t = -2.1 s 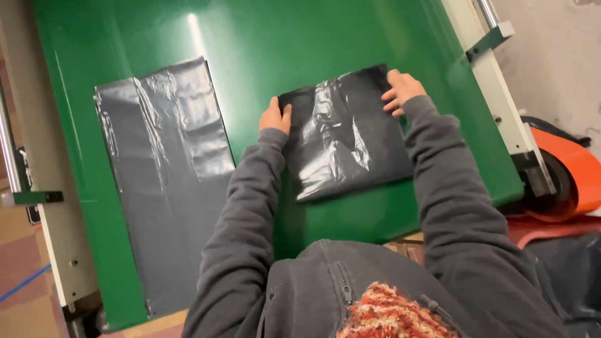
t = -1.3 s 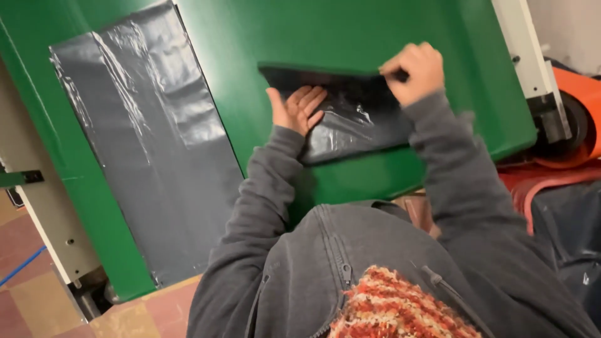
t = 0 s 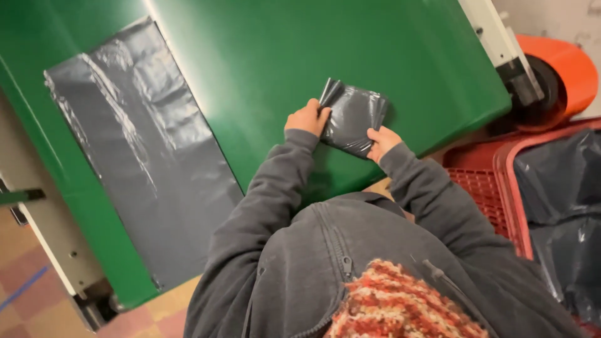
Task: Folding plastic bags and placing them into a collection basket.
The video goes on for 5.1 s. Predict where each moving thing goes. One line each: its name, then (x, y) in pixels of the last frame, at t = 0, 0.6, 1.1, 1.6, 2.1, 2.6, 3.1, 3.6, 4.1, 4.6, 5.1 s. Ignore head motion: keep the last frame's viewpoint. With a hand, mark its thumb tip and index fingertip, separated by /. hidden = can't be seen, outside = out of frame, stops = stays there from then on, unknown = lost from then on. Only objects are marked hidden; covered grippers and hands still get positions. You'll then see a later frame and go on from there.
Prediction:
dark gray plastic bag: (353, 117) (359, 109) (359, 109) (359, 109) (359, 109) (359, 109) (359, 109) (359, 109) (359, 109) (360, 112) (419, 141)
dark gray plastic bag: (146, 155) (185, 178) (194, 167) (222, 115) (229, 123) (229, 153) (227, 157) (260, 146) (309, 137) (357, 107) (373, 126)
left hand: (331, 111)/(318, 112) (244, 258)/(215, 235) (204, 278)/(195, 268) (122, 115)/(115, 111) (152, 122)/(144, 118) (136, 173)/(162, 157) (197, 210)/(190, 203) (212, 147)/(222, 162) (271, 144)/(266, 140) (347, 98)/(329, 94) (444, 150)/(449, 138)
right hand: (368, 131)/(361, 126) (269, 240)/(238, 218) (272, 218)/(261, 223) (222, 67)/(222, 58) (206, 70)/(200, 52) (247, 139)/(232, 139) (247, 180)/(227, 169) (273, 169)/(268, 162) (331, 137)/(339, 120) (388, 104)/(409, 85) (452, 151)/(472, 124)

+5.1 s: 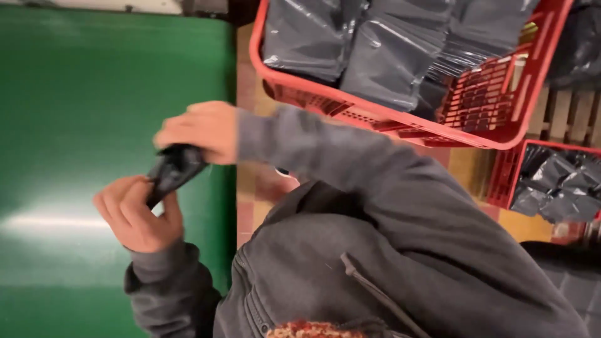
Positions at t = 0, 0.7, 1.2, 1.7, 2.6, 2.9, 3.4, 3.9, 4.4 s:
dark gray plastic bag: (177, 171) (433, 110) (433, 106) hidden hidden hidden hidden hidden hidden
dark gray plastic bag: (175, 169) (435, 105) (434, 100) hidden hidden hidden hidden hidden hidden
dark gray plastic bag: hidden hidden hidden outside (53, 195) (48, 189) outside outside (41, 179)
left hand: (168, 182)/(146, 184) (217, 166)/(203, 153) (201, 185)/(185, 176) (186, 223)/(167, 220) (215, 225)/(169, 223) (199, 211)/(167, 216) (178, 246)/(151, 242) (130, 294)/(115, 293) outside
right hand: (197, 150)/(163, 134) (447, 99)/(453, 94) (457, 106)/(461, 103) (423, 64)/(409, 54) (185, 93)/(183, 59) (166, 81)/(156, 49) (149, 111)/(109, 88) (145, 86)/(154, 98) outside/(9, 94)

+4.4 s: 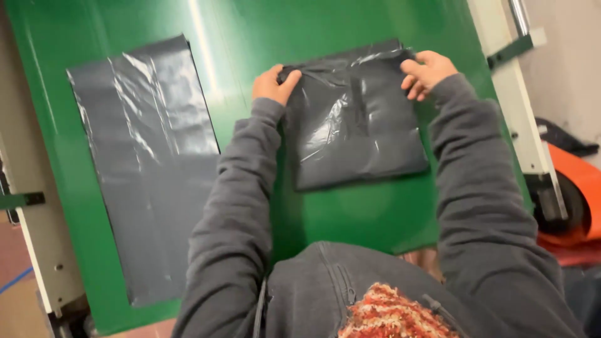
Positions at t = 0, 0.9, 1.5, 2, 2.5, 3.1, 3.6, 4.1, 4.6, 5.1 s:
dark gray plastic bag: (355, 117) (342, 143) (365, 152) (382, 155) (382, 144) stops
dark gray plastic bag: (150, 169) (150, 169) (150, 169) (150, 169) (183, 193) (180, 186) (240, 191) (247, 163) (240, 186) (242, 191)
left hand: (299, 73)/(290, 71) (257, 123)/(297, 123) (331, 201)/(328, 198) (361, 146)/(342, 144) (265, 272)/(235, 242) (230, 279)/(213, 272) (156, 241)/(154, 238) (144, 153)/(133, 150) (143, 213)/(186, 194) (208, 262)/(201, 255)
right hand: (407, 67)/(406, 64) (392, 154)/(385, 146) (344, 203)/(336, 183) (398, 170)/(388, 162) (308, 230)/(302, 215) (238, 265)/(227, 260) (284, 185)/(282, 176) (228, 118)/(222, 92) (248, 189)/(236, 189) (251, 243)/(229, 230)

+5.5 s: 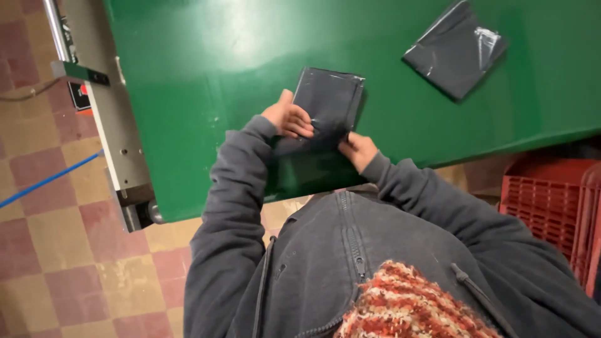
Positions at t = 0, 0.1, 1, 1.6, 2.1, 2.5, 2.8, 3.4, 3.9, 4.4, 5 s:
dark gray plastic bag: (455, 52) (455, 52) (455, 54) (543, 75) (538, 278) (529, 271) (542, 272) hidden hidden hidden hidden
dark gray plastic bag: (324, 113) (323, 109) (454, 48) (463, 54) (569, 288) (554, 278) (571, 280) hidden hidden hidden hidden
dark gray plastic bag: hidden hidden hidden hidden hidden hidden hidden (479, 41) (452, 69) (441, 74) (421, 55)
left hand: (292, 98)/(307, 120) (288, 91)/(295, 114) (448, 26)/(428, 14) (547, 74)/(573, 60) (491, 114)/(511, 102) (441, 100)/(453, 95) (426, 98)/(434, 90) (420, 153)/(431, 116) (411, 154)/(420, 143) (407, 101)/(403, 95) (367, 4)/(353, 7)
right hand: (338, 148)/(329, 138) (345, 128)/(337, 118) (488, 41)/(522, 26) (541, 92)/(582, 56) (564, 301)/(563, 292) (545, 278)/(543, 282) (561, 282)/(556, 281) outside (510, 123)/(546, 115) outside/(560, 100) outside

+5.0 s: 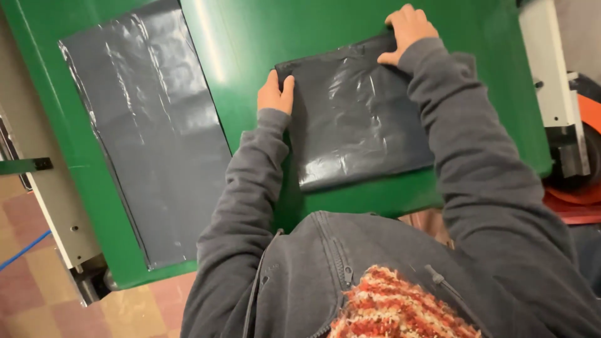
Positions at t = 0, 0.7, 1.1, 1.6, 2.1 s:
dark gray plastic bag: (355, 115) (351, 146) (355, 150) (382, 147) (385, 146)
left hand: (291, 77)/(281, 77) (262, 135)/(289, 129) (315, 198)/(315, 189) (353, 130)/(355, 149) (354, 145)/(340, 131)
right hand: (381, 54)/(391, 15) (408, 161)/(399, 158) (379, 182)/(372, 166) (395, 175)/(388, 170) (424, 158)/(416, 152)

